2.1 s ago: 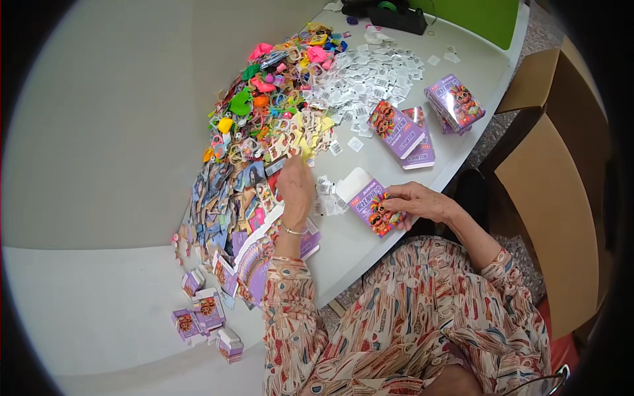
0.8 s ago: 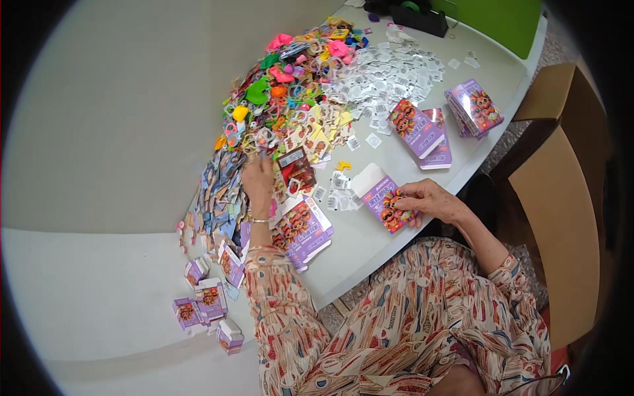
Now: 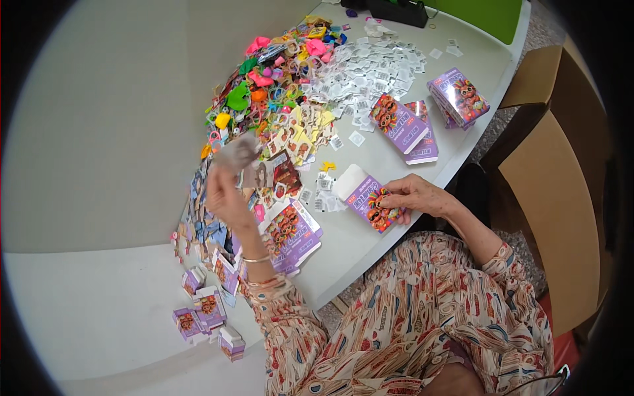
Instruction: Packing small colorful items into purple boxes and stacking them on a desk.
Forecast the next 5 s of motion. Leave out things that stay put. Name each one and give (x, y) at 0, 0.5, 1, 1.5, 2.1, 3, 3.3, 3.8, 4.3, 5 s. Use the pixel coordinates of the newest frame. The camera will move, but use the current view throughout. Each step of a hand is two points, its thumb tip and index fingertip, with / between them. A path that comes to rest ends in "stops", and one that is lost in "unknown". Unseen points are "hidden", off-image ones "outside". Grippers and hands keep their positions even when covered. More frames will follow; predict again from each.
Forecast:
purple cartoon box: (373, 203) (374, 205) (372, 208) (376, 203) (380, 189) (385, 202) (384, 208) (385, 207) (378, 198) (374, 202)
portrait photo card: (239, 153) (335, 182) (349, 191) hidden hidden hidden hidden hidden hidden hidden
small white plastic ring: (280, 189) (280, 189) (280, 189) (280, 189) (280, 189) (279, 189) (296, 195) (362, 210) hidden hidden
left hand: (225, 171)/(226, 163) (309, 181)/(306, 171) (337, 190)/(337, 178) (352, 196)/(354, 185) (354, 191)/(347, 174) (277, 188)/(273, 187) (293, 195)/(289, 192) (353, 223)/(361, 206) (300, 166)/(299, 155) (294, 171)/(274, 182)
right hand: (380, 201)/(382, 211) (382, 200)/(380, 208) (381, 203)/(378, 209) (384, 201)/(378, 203) (377, 213)/(388, 161) (377, 226)/(383, 173) (379, 234)/(382, 175) (382, 229)/(381, 178) (378, 220)/(382, 170) (373, 223)/(377, 172)

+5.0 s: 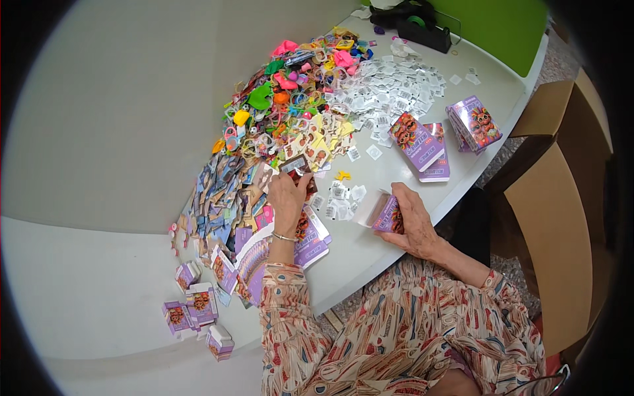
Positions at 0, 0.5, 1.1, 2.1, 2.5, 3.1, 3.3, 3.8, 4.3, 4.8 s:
purple cartoon box: (386, 214) (386, 215) (404, 200) (409, 198) (407, 195) (401, 204) (398, 208) (389, 217) (394, 212) (394, 217)
dark red foil packet: (298, 172) (297, 175) (363, 191) (373, 211) (376, 204) (346, 192) (368, 189) (377, 205) (383, 193) hidden
left hand: (310, 175)/(288, 184) (291, 174)/(283, 172) (357, 194)/(349, 161) (368, 221)/(375, 197) (358, 210)/(362, 197) (329, 190)/(329, 180) (348, 194)/(347, 186) (370, 214)/(372, 205) (376, 209)/(377, 200) (382, 203)/(388, 194)
right hand: (382, 235)/(394, 186) (381, 235)/(393, 185) (407, 227)/(388, 181) (409, 206)/(388, 192) (405, 208)/(390, 182) (397, 224)/(406, 177) (391, 230)/(404, 185) (390, 235)/(399, 194) (389, 232)/(403, 187) (387, 235)/(399, 188)

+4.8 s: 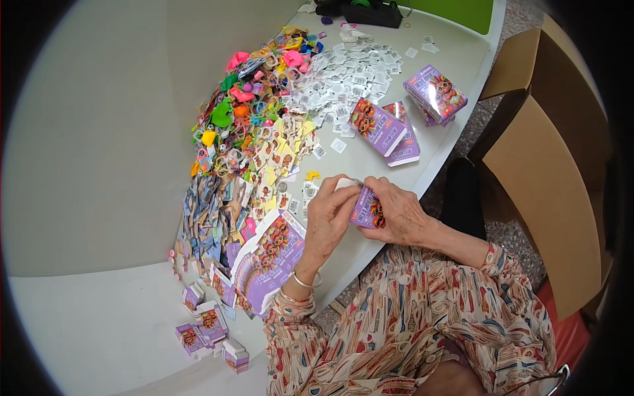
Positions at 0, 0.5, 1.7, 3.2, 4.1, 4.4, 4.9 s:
purple cartoon box: (369, 208) (372, 198) (375, 206) (428, 68) (437, 84) stops
purple cartoon box: (377, 127) (377, 127) (377, 127) (377, 127) (378, 200) stops
left hand: (353, 197)/(357, 187) (345, 218)/(334, 197) (363, 205)/(362, 193) (380, 211)/(362, 182) (367, 211)/(351, 180) (385, 219)/(365, 185) (309, 187)/(303, 180)
right hand: (366, 227)/(367, 178) (368, 220)/(372, 168) (376, 225)/(376, 174) (419, 88)/(444, 44) (381, 223)/(368, 170) (366, 232)/(378, 172) (373, 221)/(387, 170)

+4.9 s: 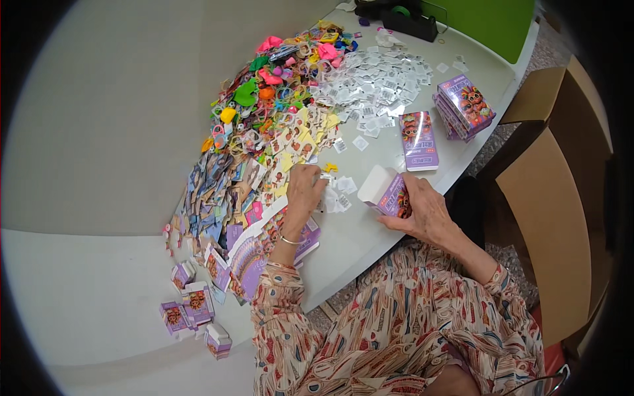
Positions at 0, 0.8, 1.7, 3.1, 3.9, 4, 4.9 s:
purple cartoon box: (392, 197) (388, 197) (384, 199) (380, 197) (375, 192) (375, 192) (367, 192)
left hand: (324, 179)/(319, 172) (317, 173)/(312, 172) (329, 167)/(327, 159) (365, 183)/(363, 177) (306, 151)/(301, 148) (304, 151)/(300, 149) (287, 154)/(291, 153)
right hand: (385, 222)/(405, 175) (383, 222)/(402, 187) (381, 224)/(399, 189) (379, 221)/(395, 189) (367, 212)/(380, 169) (368, 212)/(381, 169) (364, 209)/(375, 168)

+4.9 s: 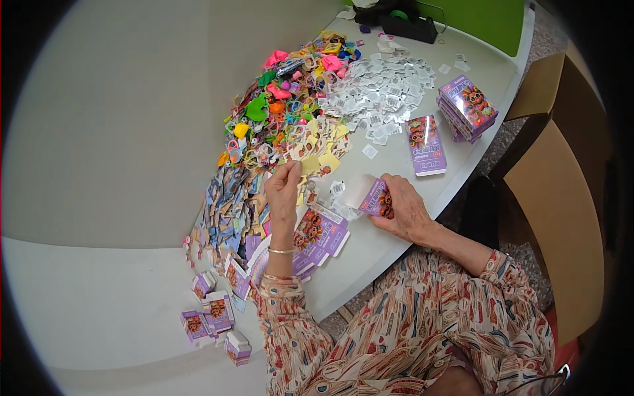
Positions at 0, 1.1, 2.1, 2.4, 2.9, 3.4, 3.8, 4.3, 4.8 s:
purple cartoon box: (377, 199) (379, 201) (378, 202) (380, 199) (388, 195) (386, 194) (383, 196) (384, 198) (389, 207)
portrait photo card: hidden (273, 184) (362, 191) hidden hidden hidden hidden hidden hidden
left hand: (298, 167)/(302, 166) (274, 190)/(267, 183) (358, 207)/(360, 193) (365, 208)/(367, 193) (343, 194)/(343, 179) (313, 183)/(311, 180) (316, 171)/(318, 164) (351, 188)/(350, 177) (373, 198)/(376, 183)
right hand: (375, 217)/(383, 176) (376, 218)/(383, 178) (378, 221)/(383, 179) (379, 218)/(386, 177) (384, 212)/(392, 168) (382, 212)/(393, 168) (381, 212)/(389, 170) (380, 216)/(388, 168) (387, 222)/(387, 181)

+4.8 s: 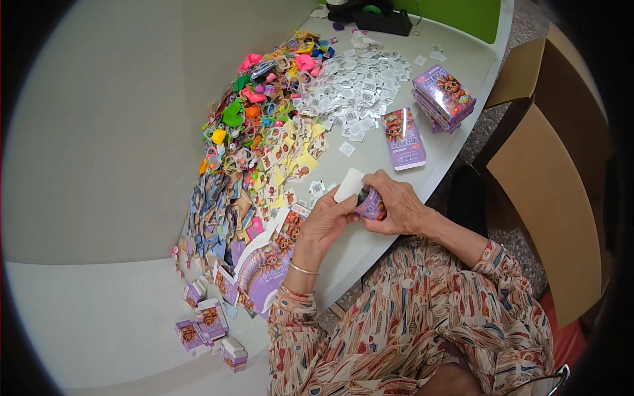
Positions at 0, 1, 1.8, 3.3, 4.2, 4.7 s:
purple cartoon box: (369, 204) (375, 200) (386, 204) (399, 151) stops
purple cartoon box: (403, 139) (403, 139) (403, 139) (400, 181) (386, 210) (377, 203)
left hand: (353, 195)/(356, 180) (365, 196)/(365, 183) (376, 209)/(375, 185) (333, 187)/(331, 179) (360, 209)/(361, 202) (308, 170)/(301, 163)
right hand: (369, 218)/(366, 178) (375, 220)/(377, 169) (381, 216)/(379, 178) (401, 209)/(410, 156) (395, 234)/(395, 190) (384, 226)/(392, 191)

